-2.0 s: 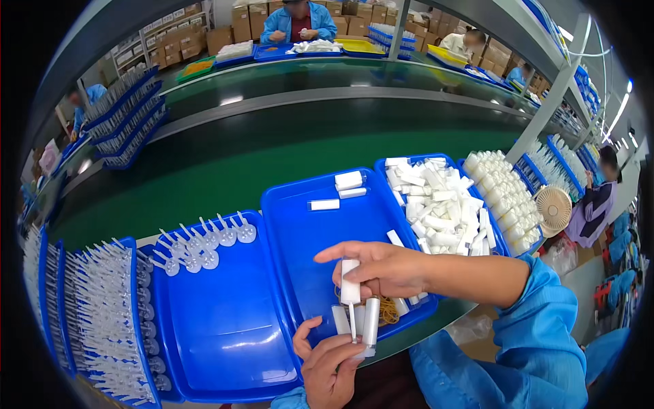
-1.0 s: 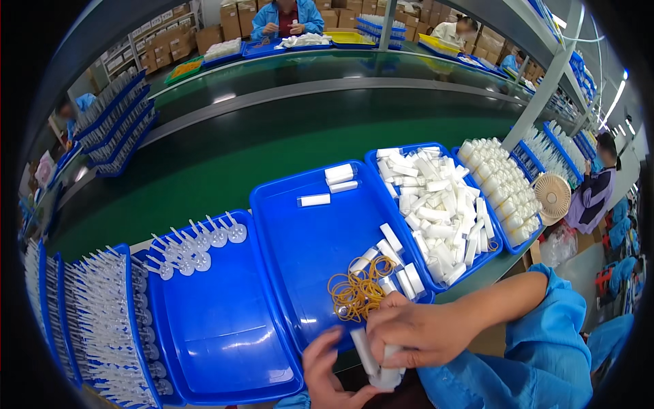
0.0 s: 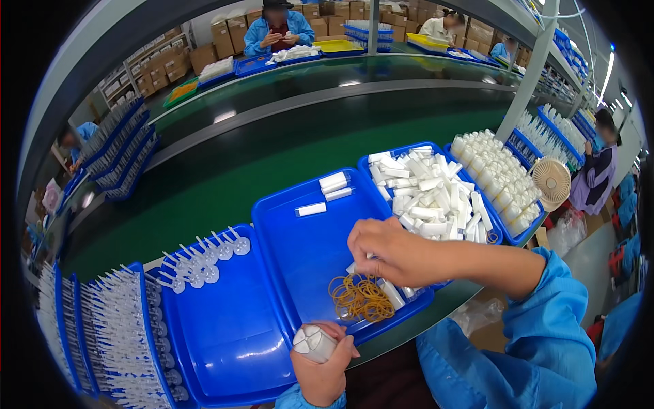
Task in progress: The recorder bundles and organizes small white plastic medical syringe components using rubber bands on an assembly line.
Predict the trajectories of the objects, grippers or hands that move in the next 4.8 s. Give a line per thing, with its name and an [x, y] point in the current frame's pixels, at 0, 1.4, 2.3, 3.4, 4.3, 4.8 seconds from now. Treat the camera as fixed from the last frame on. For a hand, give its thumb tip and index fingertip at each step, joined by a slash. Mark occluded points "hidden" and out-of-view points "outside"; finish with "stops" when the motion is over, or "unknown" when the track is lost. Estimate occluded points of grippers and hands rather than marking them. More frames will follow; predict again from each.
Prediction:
clear pronged holder with white tubes: [315, 344] [451, 328] [544, 207] hidden hidden hidden
clear pronged holder: hidden hidden hidden [347, 325] [363, 334] [354, 329]
white plastic tube: [311, 210] [311, 210] [311, 210] [342, 270] [381, 302] [357, 314]
left hand: [351, 338]/[336, 334] [426, 356]/[417, 300] [236, 252]/[234, 243] [349, 343]/[350, 336] [366, 344]/[359, 334] [353, 349]/[341, 337]
right hand: [361, 273]/[366, 266] [464, 336]/[468, 317] [540, 204]/[543, 202] [339, 274]/[314, 238] [377, 295]/[375, 292] [347, 204]/[338, 192]

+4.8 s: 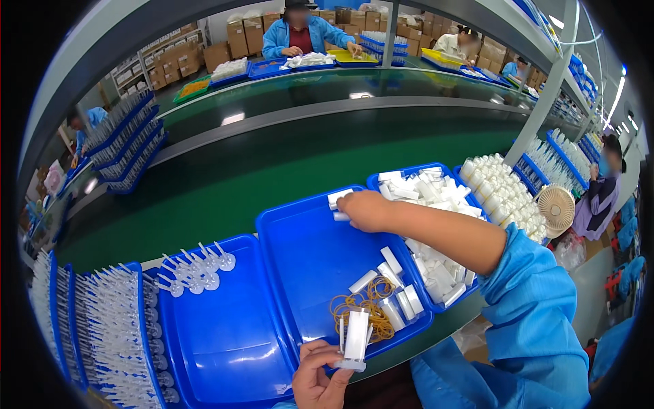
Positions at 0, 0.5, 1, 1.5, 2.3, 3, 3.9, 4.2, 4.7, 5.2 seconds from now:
clear pronged holder: [353, 350] [354, 352] [364, 362] [368, 366] [336, 361] [348, 363] [368, 378] [352, 363] [344, 359] [354, 364]
white plastic tube: [357, 335] [364, 339] [378, 355] [379, 367] hidden hidden hidden hidden hidden hidden
white plastic tube: [342, 216] [349, 310] [370, 331] [383, 342] hidden hidden hidden hidden hidden hidden
white plastic tube: [339, 195] [339, 195] [339, 195] [339, 195] [347, 233] [354, 320] [382, 362] [354, 352] hidden hidden
white plastic tube: [337, 203] [337, 203] [337, 203] [337, 203] [347, 241] [340, 262] [340, 262] [340, 262] [334, 297] [351, 322]
left hand: [351, 368]/[339, 357] [353, 366]/[353, 361] [363, 379]/[366, 376] [370, 382]/[362, 373] [333, 378]/[324, 365] [346, 375]/[347, 370] [365, 395]/[373, 394] [349, 379]/[339, 372] [352, 380]/[345, 373] [358, 384]/[351, 378]
right hand: [351, 223]/[343, 210] [361, 313]/[346, 308] [376, 332]/[365, 326] [377, 357]/[376, 352] [354, 246]/[346, 227] [365, 332]/[347, 323] [378, 360]/[372, 359] [357, 349]/[340, 332] [354, 297]/[335, 291] [370, 330]/[350, 322]

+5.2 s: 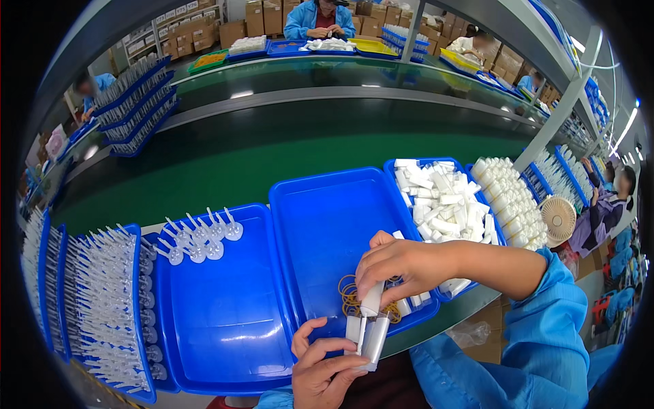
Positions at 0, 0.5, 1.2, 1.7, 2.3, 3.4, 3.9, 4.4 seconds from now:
clear pronged holder: [365, 346] [377, 355] [358, 388] [327, 362] [341, 399] [423, 351] [563, 240] [542, 238]
white plastic tube: [372, 298] [386, 311] hidden hidden hidden hidden hidden hidden
left hand: [367, 367]/[362, 360] [377, 381]/[376, 372] outside/[375, 356] [361, 370]/[351, 357] outside [411, 370]/[394, 317] [254, 274]/[254, 240] [229, 231]/[226, 215]
right hand: [383, 311]/[365, 301] [388, 328]/[373, 317] outside [344, 282]/[341, 275] [383, 330]/[373, 325] [429, 365]/[424, 346] [561, 238]/[569, 235] [543, 233]/[545, 232]

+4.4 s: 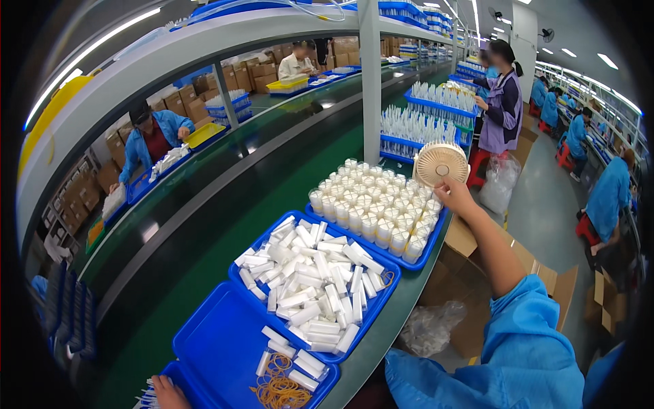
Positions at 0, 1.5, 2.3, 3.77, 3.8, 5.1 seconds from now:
blue tray of banded bundles: [377, 212] [377, 212] [377, 210] [372, 213] [372, 212] [228, 264]
left hand: [175, 385]/[166, 376] outside outside outside outside [156, 303]/[171, 293]
right hand: [436, 191]/[439, 187] [437, 212]/[441, 216] [440, 206]/[443, 209] [454, 186]/[450, 183] [454, 186]/[450, 183] [283, 188]/[278, 189]

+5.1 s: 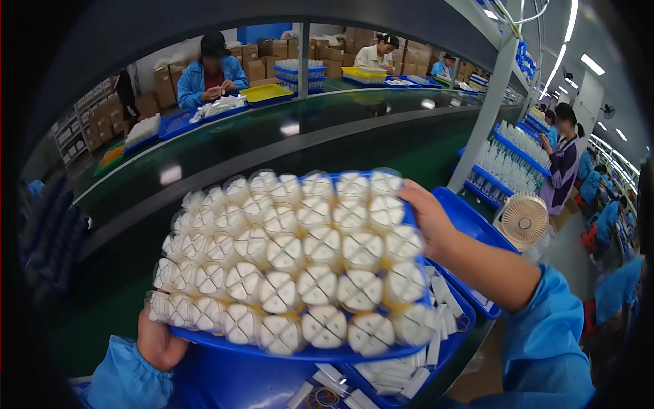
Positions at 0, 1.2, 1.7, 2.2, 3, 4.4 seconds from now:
blue tray of banded bundles: [296, 264] [211, 187] [215, 162] [219, 158] [219, 158] [181, 165]
empty blue tray: [476, 240] [476, 240] [476, 240] [476, 240] [450, 245] [248, 192]
left hand: [163, 280]/[187, 270] [153, 220]/[162, 219] [161, 180]/[174, 190] [153, 189]/[157, 202] outside outside
right hand: [397, 187]/[389, 187] [263, 139]/[263, 157] [255, 118]/[262, 131] [440, 198]/[437, 183] [508, 263]/[506, 267] [300, 173]/[301, 179]

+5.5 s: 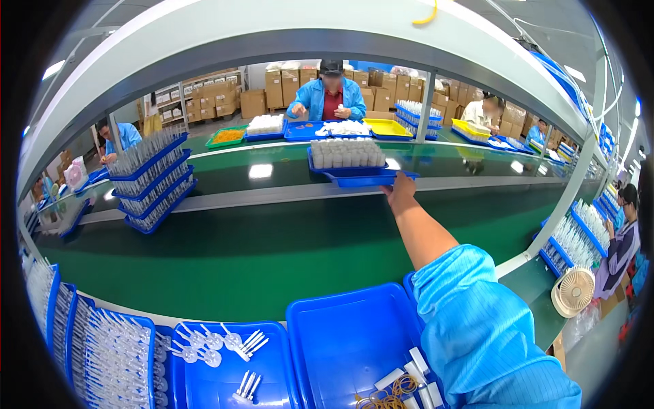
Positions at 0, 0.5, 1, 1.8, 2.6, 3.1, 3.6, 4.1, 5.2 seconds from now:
blue tray of banded bundles: [347, 157] [381, 162] stops
empty blue tray: [370, 177] [459, 178] [527, 298] [522, 303] [530, 313] stops
clear pronged holder: [246, 389] [246, 389] [246, 389] [246, 389] [233, 408] outside outside outside outside
clear pronged holder: [250, 346] [250, 346] [250, 346] [250, 346] outside stops
white plastic tube: hidden hidden hidden hidden [463, 341] [502, 348] [454, 385] [431, 404] outside
left hand: outside outside outside [253, 400]/[253, 379] outside outside outside outside outside
right hand: [397, 171]/[397, 172] [511, 170]/[505, 172] [564, 327]/[561, 323] [557, 330]/[559, 345] [459, 345]/[462, 334] [497, 351]/[505, 339] [454, 386]/[459, 367] [439, 388]/[428, 383] outside

